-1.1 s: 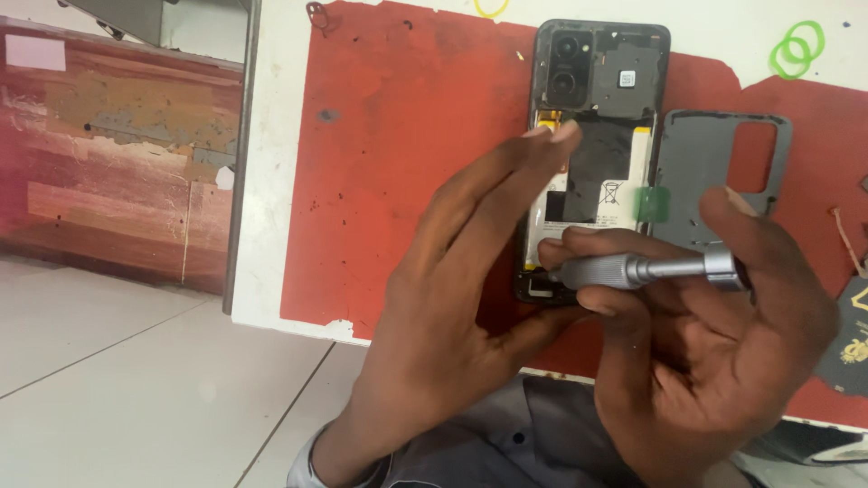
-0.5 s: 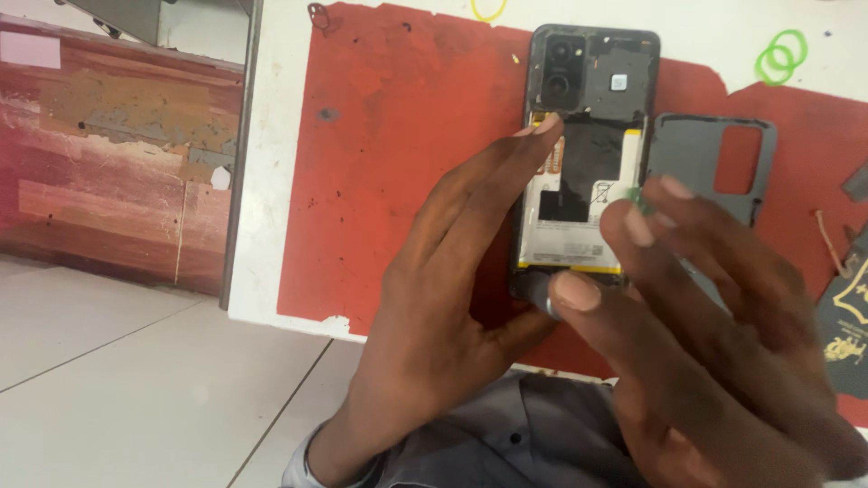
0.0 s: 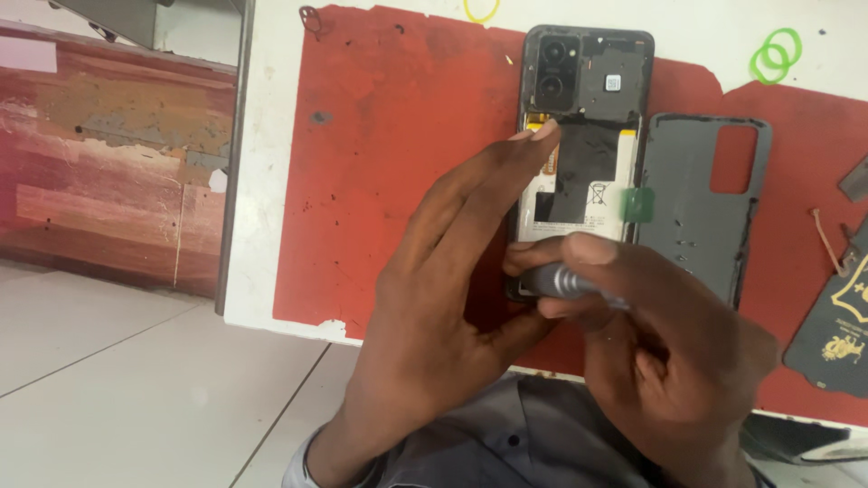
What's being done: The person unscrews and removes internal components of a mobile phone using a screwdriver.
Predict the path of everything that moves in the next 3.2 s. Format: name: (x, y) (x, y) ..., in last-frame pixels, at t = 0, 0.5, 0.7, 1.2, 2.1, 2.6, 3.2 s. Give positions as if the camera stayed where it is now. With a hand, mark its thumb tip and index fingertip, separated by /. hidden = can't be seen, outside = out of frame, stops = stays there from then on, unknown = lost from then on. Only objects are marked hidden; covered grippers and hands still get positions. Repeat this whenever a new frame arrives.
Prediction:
silver precision screwdriver: (570, 282) (585, 274) (587, 267) (531, 291) (564, 304) (573, 293) (826, 248)
left hand: (570, 308)/(548, 140) (556, 309)/(553, 143) (561, 313)/(546, 151) (572, 304)/(547, 150) (565, 320)/(545, 149) (570, 321)/(545, 148) (541, 297)/(523, 234)
right hand: (595, 281)/(579, 237) (606, 277)/(607, 221) (597, 267)/(600, 220) (571, 330)/(544, 298) (583, 319)/(591, 278) (591, 302)/(606, 247) (829, 263)/(793, 274)

